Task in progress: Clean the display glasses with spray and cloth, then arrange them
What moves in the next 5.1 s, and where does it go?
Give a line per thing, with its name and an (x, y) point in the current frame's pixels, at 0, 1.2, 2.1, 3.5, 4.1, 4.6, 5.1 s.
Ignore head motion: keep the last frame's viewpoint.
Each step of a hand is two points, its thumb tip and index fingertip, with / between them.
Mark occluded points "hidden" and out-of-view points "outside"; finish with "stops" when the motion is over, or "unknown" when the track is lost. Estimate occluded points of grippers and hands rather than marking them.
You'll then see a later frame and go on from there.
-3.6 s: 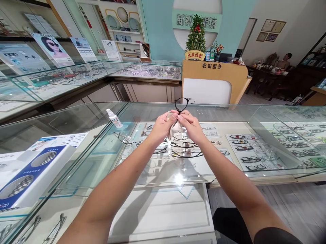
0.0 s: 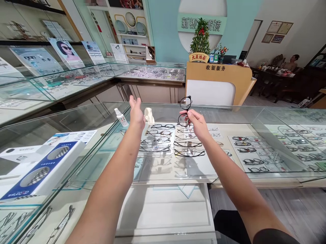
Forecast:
black round-framed glasses: (185, 112) (177, 107) (180, 104) stops
left hand: (141, 97)/(137, 93) (177, 114)/(162, 102) (175, 111)/(162, 97) (175, 110)/(165, 100) stops
right hand: (187, 110)/(180, 115) (189, 114)/(193, 103) (189, 110)/(193, 101) (189, 111)/(196, 102) stops

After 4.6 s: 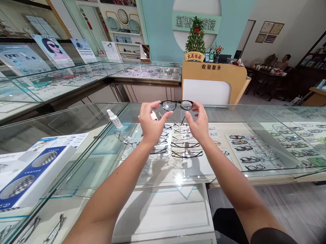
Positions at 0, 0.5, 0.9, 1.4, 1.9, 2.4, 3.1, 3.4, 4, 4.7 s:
black round-framed glasses: (177, 105) (177, 104) (172, 102) (167, 104) (172, 107) (173, 108) (179, 114) stops
left hand: (173, 111)/(161, 103) (171, 110)/(161, 101) (167, 109)/(156, 96) (166, 108)/(150, 98) (170, 111)/(153, 100) (171, 111)/(157, 99) (177, 117)/(170, 102) (176, 119)/(172, 103) (177, 119)/(170, 103) (178, 119)/(178, 121)
right hand: (186, 112)/(191, 103) (186, 112)/(191, 103) (183, 115)/(188, 99) (182, 117)/(184, 101) (190, 108)/(187, 106) (189, 108)/(188, 108) (184, 113)/(182, 112) (182, 115)/(180, 119) stops

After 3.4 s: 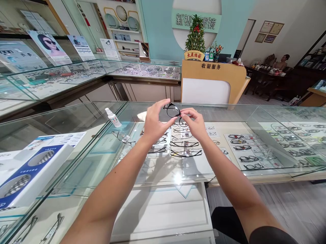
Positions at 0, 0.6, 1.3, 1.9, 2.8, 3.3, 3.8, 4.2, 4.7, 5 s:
black round-framed glasses: (178, 114) (176, 117) (176, 115) (174, 111) (166, 124) (162, 124) stops
thin metal-framed glasses: (123, 138) (123, 138) (123, 138) (123, 138) (123, 138) (123, 138) (123, 138) (125, 140) (146, 123) (180, 112)
left hand: (176, 118)/(171, 102) (176, 118)/(170, 102) (177, 118)/(177, 120) (170, 115)/(170, 115) (162, 120)/(161, 121) (159, 122)/(158, 121) (126, 125)/(130, 127) (122, 136)/(123, 139) (139, 122)/(136, 124) (175, 111)/(171, 114)
right hand: (181, 114)/(180, 118) (179, 116)/(178, 119) (180, 116)/(179, 119) (177, 119)/(176, 120) (186, 113)/(195, 122) (185, 112)/(194, 121) (190, 111)/(200, 119) (190, 112)/(200, 120) (189, 112)/(199, 120) (187, 110)/(196, 122)

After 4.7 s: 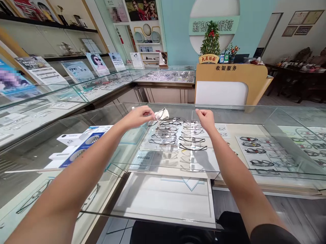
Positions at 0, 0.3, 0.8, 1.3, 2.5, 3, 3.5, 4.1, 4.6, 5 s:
thin metal-framed glasses: (159, 117) (185, 108) (184, 106) (184, 109) (187, 106) (170, 101) (185, 108) (191, 107) stops
small white spray bottle: (133, 108) (133, 108) (133, 108) (133, 108) (133, 108) (133, 108) (133, 108) (134, 111) (134, 112) (139, 104)
left hand: (155, 118)/(153, 119) (184, 109)/(181, 112) (183, 110)/(181, 112) (185, 111)/(183, 113) (184, 111)/(183, 113) (172, 103)/(171, 107) (186, 113)/(185, 114) (142, 104)/(127, 105) (145, 111)/(138, 112) (150, 105)/(146, 105)
right hand: (197, 110)/(205, 118) (194, 108)/(202, 119) (186, 112)/(188, 115) (188, 113)/(189, 116) (193, 112)/(197, 110) (194, 114)/(195, 115) (182, 119)/(181, 116) (189, 114)/(187, 113) stops

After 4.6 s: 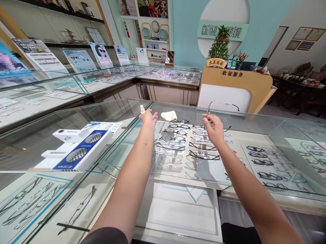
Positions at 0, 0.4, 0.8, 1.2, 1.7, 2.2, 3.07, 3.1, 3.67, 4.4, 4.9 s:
thin metal-framed glasses: (210, 113) (211, 112) (210, 112) (207, 115) (202, 117) (199, 117) (209, 116) stops
small white spray bottle: (143, 111) (152, 103) (190, 111) (189, 115) (188, 116) (188, 115) (162, 102) (159, 101) (145, 110) (147, 112) (150, 114)
left hand: (152, 111)/(145, 111) (159, 104)/(155, 105) (192, 111)/(190, 112) (179, 98)/(190, 114) (185, 102)/(191, 116) (185, 106)/(188, 116) (166, 103)/(165, 104) (164, 104)/(161, 104) (155, 105)/(155, 106) (155, 104)/(148, 96) (175, 118)/(176, 120)
right hand: (204, 119)/(201, 118) (205, 118)/(202, 117) (206, 116)/(202, 115) (203, 117)/(199, 120) (200, 119)/(196, 122) (198, 121)/(193, 124) (210, 113)/(204, 114) stops

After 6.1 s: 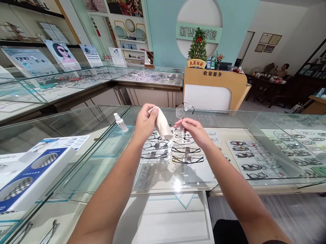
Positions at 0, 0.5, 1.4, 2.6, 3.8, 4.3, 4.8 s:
thin metal-framed glasses: (181, 118) (178, 121) (176, 123) stops
cream cleaning cloth: (162, 123) (165, 120) (170, 121) (174, 120) stops
left hand: (160, 108)/(157, 111) (166, 112)/(163, 115) (175, 118)/(173, 117) (174, 118)/(175, 117) (169, 114)/(171, 125) (171, 115)/(172, 125) (175, 120)/(173, 124)
right hand: (181, 122)/(177, 126) (177, 127)/(174, 135) (173, 131)/(172, 138) (175, 130)/(172, 137) (174, 131)/(171, 138) stops

